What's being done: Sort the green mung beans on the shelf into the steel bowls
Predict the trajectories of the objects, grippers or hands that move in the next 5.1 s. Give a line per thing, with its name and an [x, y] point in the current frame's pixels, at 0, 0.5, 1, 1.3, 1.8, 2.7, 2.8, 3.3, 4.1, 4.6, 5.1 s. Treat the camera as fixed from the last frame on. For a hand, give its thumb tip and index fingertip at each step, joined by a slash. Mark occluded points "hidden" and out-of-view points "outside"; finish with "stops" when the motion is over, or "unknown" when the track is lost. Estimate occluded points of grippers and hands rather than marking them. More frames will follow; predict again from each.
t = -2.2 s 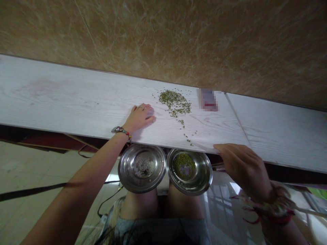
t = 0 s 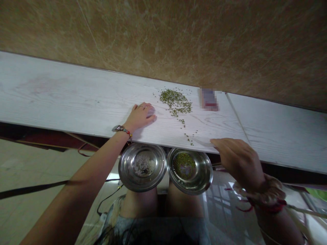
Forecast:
thin white plastic scraper: [203, 141] [203, 141] [204, 143] [205, 146] [206, 148] [202, 144] [204, 143] [204, 142] [206, 140] [199, 137] [200, 139]
right hand: [219, 147]/[206, 143] [220, 146]/[206, 142] [223, 149]/[209, 145] [224, 153]/[212, 149] [227, 156]/[216, 153] [220, 151]/[208, 148] [220, 151]/[208, 146] [221, 149]/[209, 146] [222, 147]/[209, 141] [213, 141]/[201, 138] [215, 144]/[205, 142]

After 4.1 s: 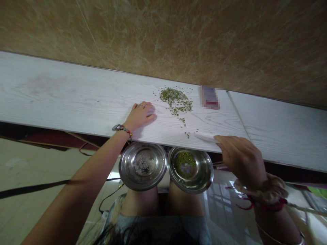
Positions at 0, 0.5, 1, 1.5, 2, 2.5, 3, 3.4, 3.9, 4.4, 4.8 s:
thin white plastic scraper: [207, 138] [199, 136] [200, 138] [202, 141] [201, 143] [204, 143] [201, 145] [204, 144] [214, 130] [215, 138] [212, 137]
left hand: [154, 115]/[154, 108] [154, 115]/[154, 109] [153, 115]/[152, 109] [154, 115]/[153, 108] [154, 115]/[153, 109] [154, 115]/[154, 108] [154, 115]/[154, 108] [154, 115]/[154, 110] [157, 122]/[161, 118] [159, 122]/[162, 115] unknown
right hand: [223, 146]/[210, 140] [214, 140]/[202, 137] [216, 143]/[206, 141] [218, 146]/[209, 144] [218, 148]/[207, 147] [220, 149]/[211, 147] [220, 153]/[207, 151] [220, 151]/[210, 149] [227, 133]/[218, 128] [236, 145]/[220, 140] [231, 143]/[218, 139]

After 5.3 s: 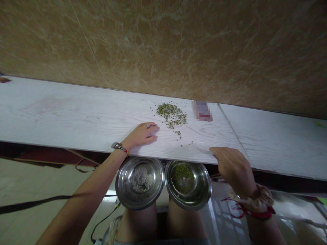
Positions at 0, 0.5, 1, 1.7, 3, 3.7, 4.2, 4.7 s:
thin white plastic scraper: [203, 149] [206, 144] [202, 146] [203, 150] [205, 150] [203, 153] [200, 158] [202, 148]
right hand: [220, 155]/[208, 151] [219, 148]/[210, 144] [218, 151]/[208, 148] [223, 157]/[208, 154] [221, 156]/[209, 153] [220, 159]/[209, 157] [216, 165]/[207, 164] [216, 152]/[207, 149]

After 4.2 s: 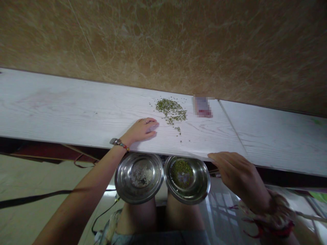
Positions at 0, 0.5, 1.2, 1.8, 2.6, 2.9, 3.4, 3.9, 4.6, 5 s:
thin white plastic scraper: [200, 154] [202, 144] [204, 144] [200, 144] [202, 149] [201, 152] [199, 150] [195, 144] [190, 148] [196, 143]
right hand: [217, 161]/[207, 160] [216, 148]/[208, 145] [216, 149]/[208, 145] [215, 149]/[204, 145] [218, 156]/[206, 154] [218, 158]/[208, 158] [215, 156]/[206, 155] [210, 149]/[200, 147] [206, 152]/[197, 151] [208, 147]/[200, 144]

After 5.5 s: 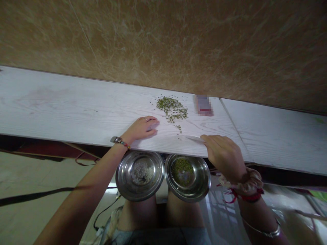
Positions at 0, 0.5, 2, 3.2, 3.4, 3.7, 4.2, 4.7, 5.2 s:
thin white plastic scraper: [194, 138] [188, 142] [189, 132] [184, 140] [186, 142] [184, 145] [192, 149] [190, 130] [191, 131]
right hand: [207, 142]/[198, 139] [201, 145]/[190, 143] [199, 136]/[191, 134] [197, 142]/[188, 140] [198, 143]/[189, 142] [197, 146]/[187, 145] [204, 151]/[196, 152] [203, 131]/[193, 130] [203, 132]/[193, 132]

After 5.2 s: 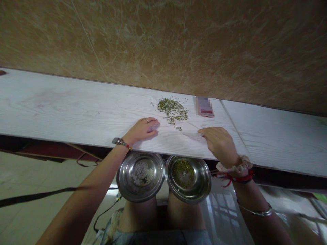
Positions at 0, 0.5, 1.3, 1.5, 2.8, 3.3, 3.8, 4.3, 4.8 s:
thin white plastic scraper: [192, 133] [191, 132] [188, 133] [190, 134] [190, 131] [188, 131] [186, 132] [187, 133] [199, 133]
right hand: [205, 134]/[195, 134] [204, 134]/[195, 134] [199, 133]/[191, 133] [202, 134]/[194, 135] [199, 131]/[192, 131] [199, 133]/[190, 131] [197, 133]/[188, 132] [198, 134]/[189, 134] [212, 135]/[204, 133]

